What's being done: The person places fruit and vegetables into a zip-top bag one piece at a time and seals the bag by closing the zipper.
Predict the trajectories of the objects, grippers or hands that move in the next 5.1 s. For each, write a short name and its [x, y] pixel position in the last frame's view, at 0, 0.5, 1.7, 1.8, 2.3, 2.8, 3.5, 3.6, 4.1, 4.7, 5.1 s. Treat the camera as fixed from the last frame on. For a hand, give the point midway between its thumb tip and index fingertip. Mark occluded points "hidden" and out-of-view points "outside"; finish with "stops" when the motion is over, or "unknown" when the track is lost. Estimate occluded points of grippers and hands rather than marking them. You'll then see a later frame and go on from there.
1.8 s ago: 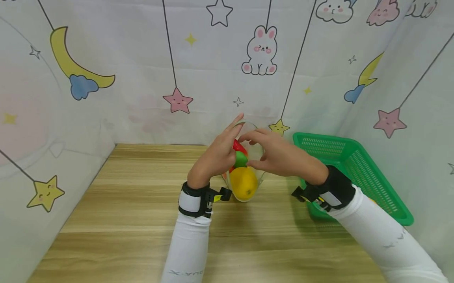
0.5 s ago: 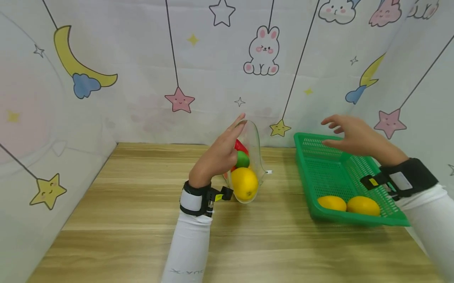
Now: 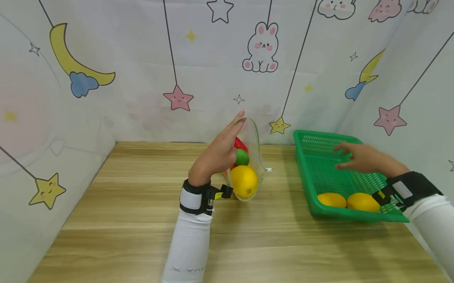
yellow lemon: [363, 203] [363, 203] [364, 197] [364, 196] [365, 171] [363, 156] [353, 133] [352, 132] [302, 124] [247, 146] [248, 147]
right hand: [329, 159] [341, 187] unknown

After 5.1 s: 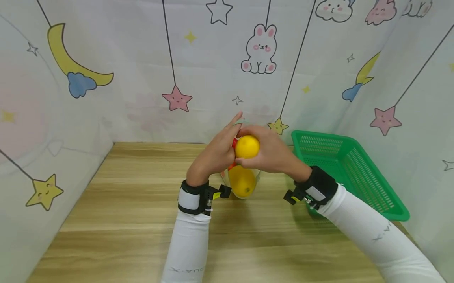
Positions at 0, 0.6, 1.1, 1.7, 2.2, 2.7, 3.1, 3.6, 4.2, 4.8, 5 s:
clear zip-top bag with green print: [243, 167] [245, 163] stops
yellow lemon: [248, 148] [246, 147] [239, 153] stops
right hand: [232, 149] [236, 144] [241, 145] [262, 140] [309, 121] [330, 131] [323, 155] [315, 193] [318, 200] stops

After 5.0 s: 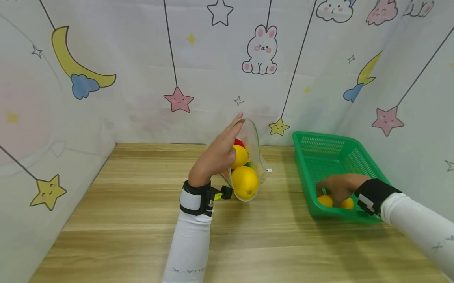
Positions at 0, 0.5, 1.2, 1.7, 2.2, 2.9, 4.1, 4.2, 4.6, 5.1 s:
yellow lemon: [239, 156] [239, 156] [241, 156] [241, 157] [239, 159] [243, 170] [244, 169] [243, 169] hidden hidden
yellow mango: [335, 202] [334, 189] [342, 125] [306, 119] [251, 143] [250, 152] [257, 156] [256, 158] [246, 159] [243, 159]
left hand: [233, 133] [233, 134] [235, 134] [235, 135] [240, 140] [237, 137] [236, 133] stops
right hand: [322, 202] [322, 189] [328, 129] [286, 121] [239, 143] [240, 151] [270, 149] [273, 153] [262, 172] [266, 172]

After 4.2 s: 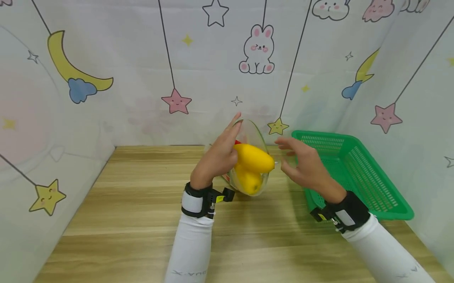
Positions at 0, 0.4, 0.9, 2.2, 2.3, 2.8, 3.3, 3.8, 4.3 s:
clear zip-top bag with green print: [247, 160] [246, 162] [247, 162] [242, 149] [242, 151] [241, 156] [240, 161] stops
yellow lemon: [242, 169] hidden hidden [222, 176] [222, 178] [222, 182] stops
yellow mango: [254, 158] [243, 159] [240, 159] [236, 158] [237, 158] [236, 164] [237, 169] stops
left hand: [233, 134] [234, 134] [232, 134] [203, 109] [200, 106] [204, 106] [267, 114] [272, 117] [271, 117]
right hand: [271, 153] [260, 172] [265, 172] [282, 119] [282, 116] [274, 115] stops

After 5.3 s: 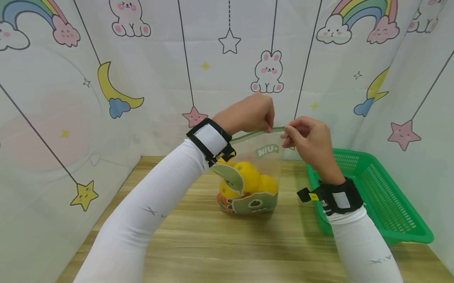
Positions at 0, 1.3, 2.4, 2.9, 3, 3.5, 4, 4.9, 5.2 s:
yellow mango: [245, 176] [245, 174] [245, 170] [246, 166] [246, 166] [246, 167] [246, 166] [247, 166] [247, 160]
left hand: [266, 131] [252, 132] [240, 133] [230, 133] [228, 133] [217, 134] [205, 136] [197, 133] [203, 120]
right hand: [280, 129] [283, 129] [287, 131] [287, 131] [287, 132] [288, 132] [288, 133] [288, 131] [287, 123]

